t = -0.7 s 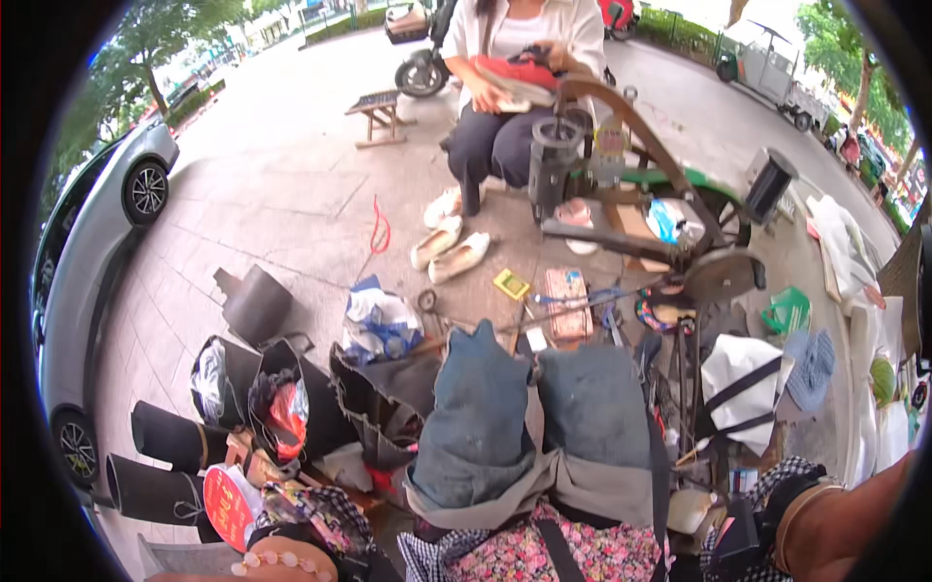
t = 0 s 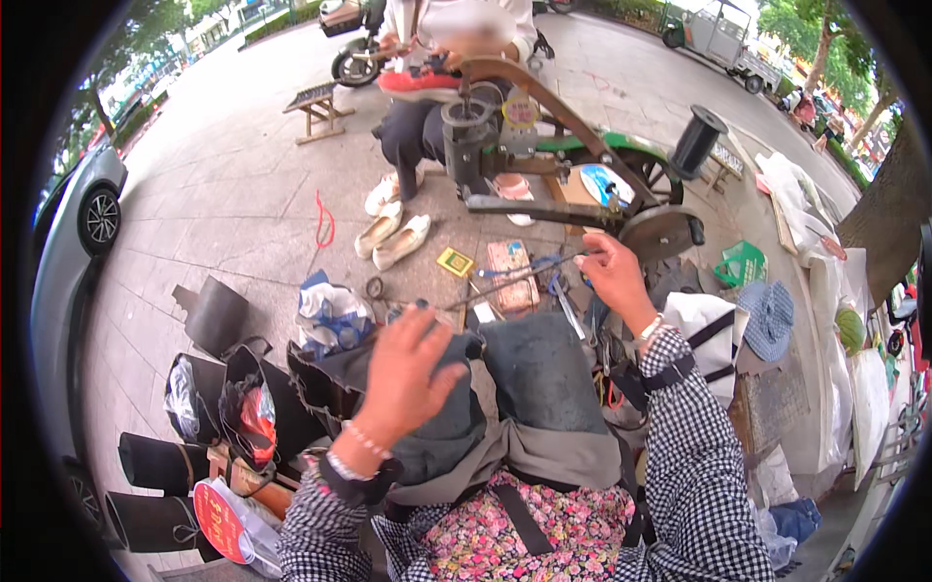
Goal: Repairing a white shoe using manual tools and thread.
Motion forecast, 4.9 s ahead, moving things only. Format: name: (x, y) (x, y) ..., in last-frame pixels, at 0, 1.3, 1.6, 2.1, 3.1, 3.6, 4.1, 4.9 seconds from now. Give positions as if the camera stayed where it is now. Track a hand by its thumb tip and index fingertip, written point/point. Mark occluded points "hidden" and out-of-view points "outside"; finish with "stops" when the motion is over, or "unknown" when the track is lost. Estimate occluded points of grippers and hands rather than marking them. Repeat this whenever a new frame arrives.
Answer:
wooden stick wound with white thread: (666, 404) (666, 404) (666, 404) (666, 404) (666, 404) (673, 412) (715, 390) (741, 342)
left hand: (455, 369)/(449, 331) (448, 375)/(449, 349) (445, 371)/(448, 347) (414, 370)/(422, 347) (386, 372)/(391, 348) (393, 369)/(403, 345) (418, 365)/(425, 340) (602, 434)/(635, 368)
right hand: (584, 260)/(586, 242) (576, 171)/(571, 178) (575, 178)/(572, 177) (578, 464)/(573, 460) (653, 401)/(656, 403) (669, 415)/(666, 416) (707, 397)/(708, 393) (725, 351)/(722, 319)

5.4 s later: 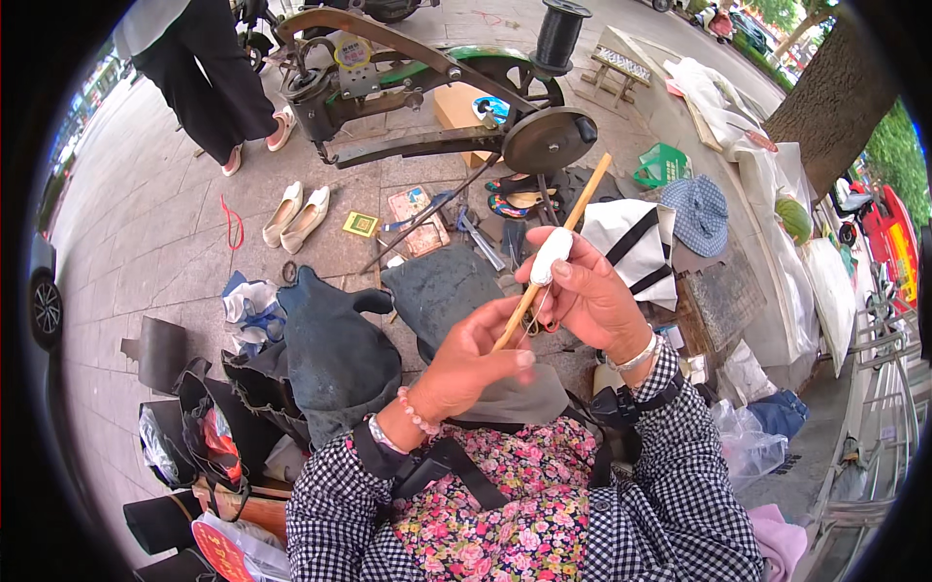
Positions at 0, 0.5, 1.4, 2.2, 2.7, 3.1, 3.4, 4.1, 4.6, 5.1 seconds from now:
wooden stick wound with white thread: (552, 255) (576, 253) (493, 340) (532, 330) (550, 315) (633, 286) (581, 319) (590, 310) (677, 321) (615, 333)
left hand: (538, 356)/(537, 303) (476, 335)/(477, 340) (433, 337)/(434, 341) (431, 354)/(430, 360) (432, 368)/(432, 369) (429, 379)/(436, 377) (429, 378)/(437, 381) (425, 377)/(422, 383) (417, 385)/(417, 390) (414, 386)/(416, 391)
right hand: (561, 264)/(534, 239) (584, 254)/(570, 234) (499, 359)/(472, 348) (496, 353)/(503, 343) (518, 335)/(523, 306) (596, 296)/(566, 274) (576, 338)/(567, 307) (591, 335)/(587, 296) (702, 336)/(699, 300) (601, 332)/(598, 321)

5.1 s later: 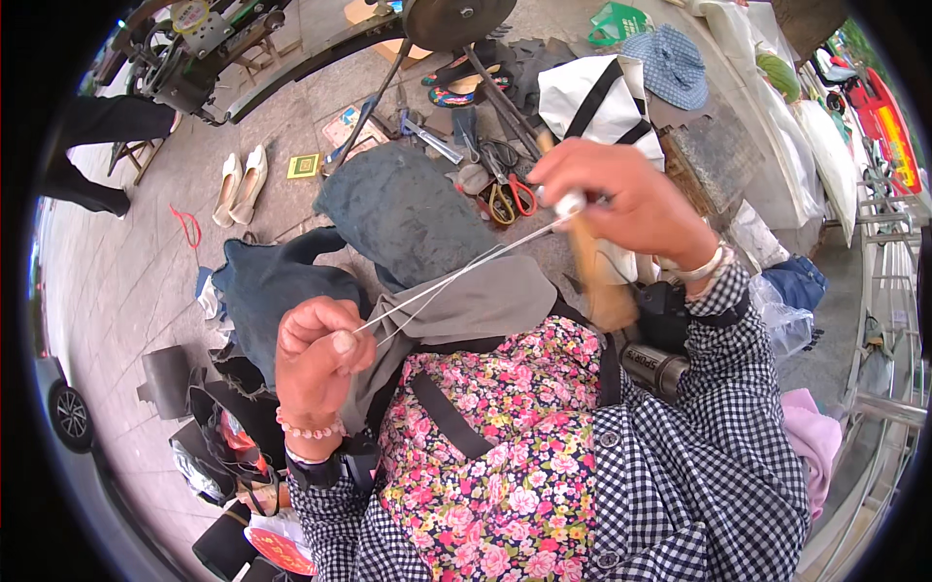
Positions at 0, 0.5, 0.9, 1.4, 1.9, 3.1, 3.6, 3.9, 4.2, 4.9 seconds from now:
wooden stick wound with white thread: (569, 208) (538, 239) (659, 179) (566, 235) (526, 223) (448, 302) (538, 189) (563, 186) (542, 227) (512, 164)
left hand: (342, 336)/(349, 339) (360, 336)/(362, 342) (351, 331)/(354, 338) (373, 340)/(378, 340) (377, 333)/(383, 330) (403, 334)/(393, 330) (283, 311)/(274, 302) (272, 299)/(251, 275) (290, 302)/(268, 276) (278, 316)/(254, 298)
right hand: (567, 210)/(558, 196) (550, 251)/(532, 220) (701, 194)/(679, 130) (549, 269)/(544, 226) (528, 273)/(505, 213) (453, 332)/(439, 305) (524, 175)/(512, 178) (555, 168)/(548, 171) (539, 229)/(537, 227) (519, 185)/(526, 171)

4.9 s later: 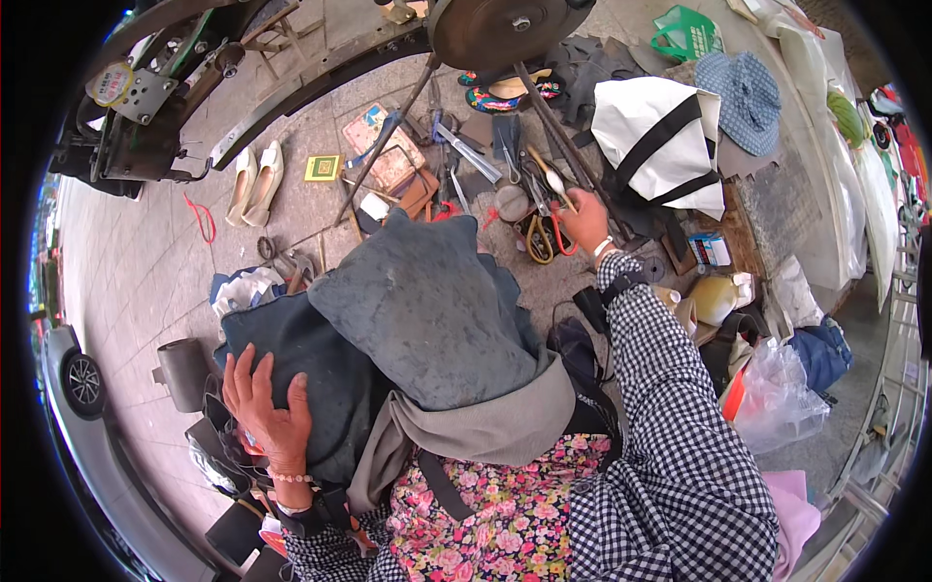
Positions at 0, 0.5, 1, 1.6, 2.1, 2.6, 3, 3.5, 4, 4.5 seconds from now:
grey-blue denim lap cloth: (430, 308) (430, 308) (430, 308) (474, 322) (473, 286) stops
left hand: (292, 377)/(267, 359) (292, 367)/(268, 350) (309, 355)/(287, 337) (303, 362)/(280, 346) (315, 356)/(291, 335) (327, 337)/(304, 320) (324, 334)/(304, 313) (326, 331)/(305, 311) (313, 331)/(287, 312) (324, 351)/(298, 321)
right hand: (560, 209)/(570, 193) (505, 258)/(490, 262) (572, 299)/(566, 284) (578, 475)/(570, 462) (514, 326)/(507, 309) (429, 229)/(445, 209) (431, 223)/(446, 205) (428, 223)/(446, 202) (420, 199)/(428, 180) (428, 202)/(432, 191)

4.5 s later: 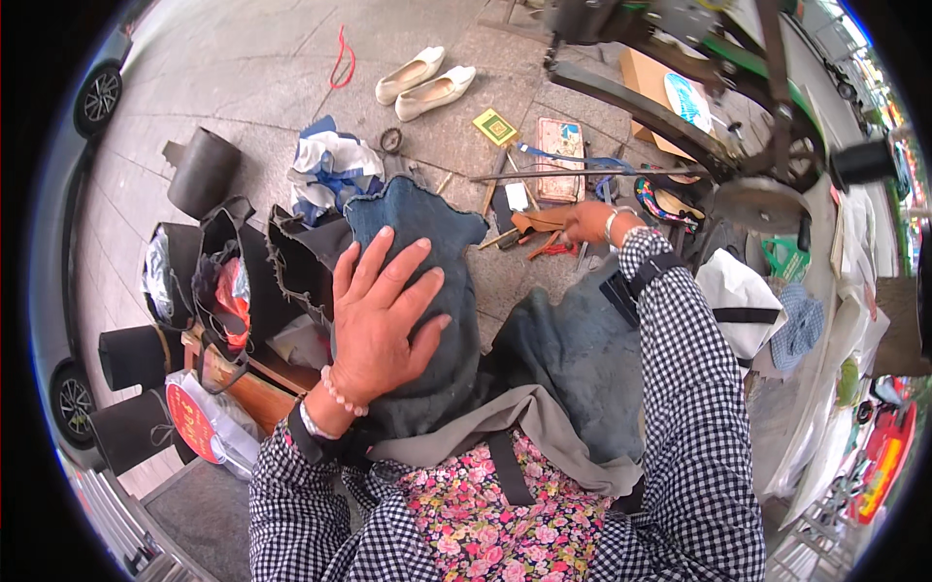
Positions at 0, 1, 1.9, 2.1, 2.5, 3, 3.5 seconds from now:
small white glue bottle: (515, 195) (511, 212) (496, 246) (494, 198) (356, 205) hidden hidden
left hand: (431, 321)/(434, 278) (415, 370)/(409, 330) (423, 336)/(416, 300) (443, 314)/(439, 280) (450, 313)/(444, 272) (465, 306)/(457, 263) (503, 307)/(515, 271)
right hand: (564, 241)/(568, 233) (522, 228)/(517, 206) (511, 244)/(506, 243) (509, 210)/(508, 201) (375, 203)/(364, 190) (440, 165)/(440, 158) (606, 264)/(613, 242)

